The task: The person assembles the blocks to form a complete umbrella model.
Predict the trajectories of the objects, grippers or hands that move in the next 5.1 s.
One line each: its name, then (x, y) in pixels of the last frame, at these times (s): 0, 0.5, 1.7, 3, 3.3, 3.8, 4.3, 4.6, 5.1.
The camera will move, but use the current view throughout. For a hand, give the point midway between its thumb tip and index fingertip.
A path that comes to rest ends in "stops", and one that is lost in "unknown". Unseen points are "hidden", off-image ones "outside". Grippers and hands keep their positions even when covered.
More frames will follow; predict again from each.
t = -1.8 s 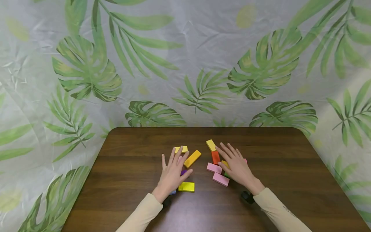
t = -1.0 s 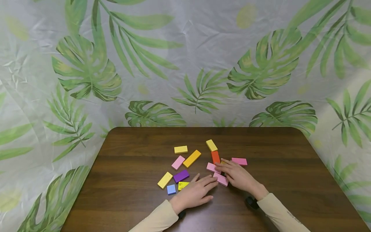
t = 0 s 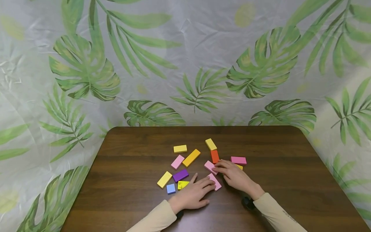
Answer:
light pink block: (214, 182) (213, 183) (212, 187) (212, 188) (212, 190) (213, 192) (213, 194) (213, 195) (214, 198)
light pink block: (211, 168) (210, 169) (209, 172) (210, 172) (210, 173) (210, 175) (211, 177) stops
red block: (214, 156) (214, 156) (214, 156) (215, 157) (212, 157) (209, 161) (209, 162) stops
left hand: (215, 193) (214, 196) (212, 195) (215, 183) (216, 185) unknown

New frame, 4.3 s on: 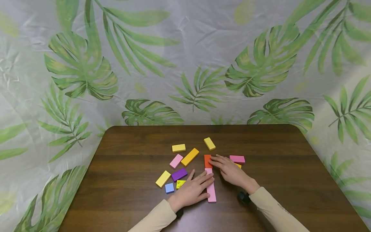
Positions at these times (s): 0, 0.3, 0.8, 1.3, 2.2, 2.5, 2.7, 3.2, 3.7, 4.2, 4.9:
long orange block: (234, 165) (234, 165) (234, 165) (234, 165) (229, 164) (229, 164) (230, 165) (231, 165) (231, 165) (230, 165) (220, 155)
right hand: (216, 165) (216, 165) (216, 167) (217, 167) (228, 162) (230, 163) (230, 164) (231, 164) (231, 164) (230, 164) (220, 154)

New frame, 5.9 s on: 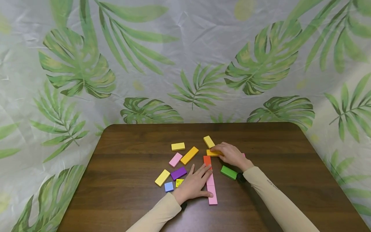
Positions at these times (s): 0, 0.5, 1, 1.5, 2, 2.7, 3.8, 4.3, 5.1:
long orange block: (189, 155) (189, 155) (189, 155) (189, 155) (189, 155) (191, 154) (193, 155) (194, 154) (196, 153)

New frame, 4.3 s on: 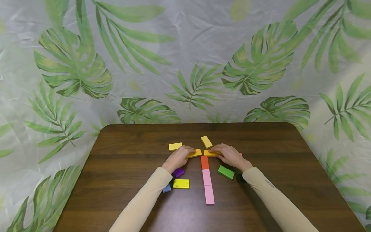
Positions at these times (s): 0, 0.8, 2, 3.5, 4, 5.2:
dark pink block: (240, 155) (240, 155) (240, 155) hidden hidden (233, 152)
right hand: (215, 153) (215, 153) (214, 152) (217, 152) (226, 149) (232, 151)

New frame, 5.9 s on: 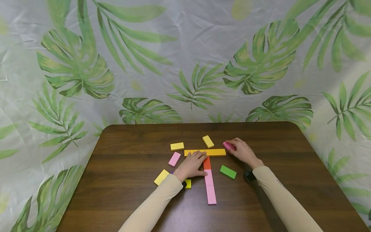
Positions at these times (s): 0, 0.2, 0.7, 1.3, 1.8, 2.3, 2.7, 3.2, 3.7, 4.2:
right hand: (229, 145) (230, 146) (231, 146) (230, 146) (230, 145) (226, 143) (220, 146) (219, 146) (219, 146) (222, 141)

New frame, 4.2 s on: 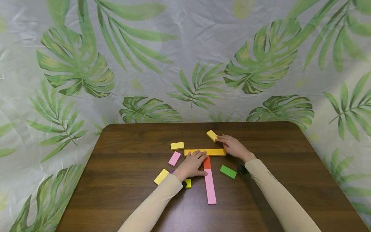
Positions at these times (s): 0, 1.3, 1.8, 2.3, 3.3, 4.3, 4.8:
pale yellow block: (213, 136) (220, 134) stops
right hand: (222, 141) (228, 140) (229, 141) (229, 141) (231, 140) (226, 164) (227, 169)

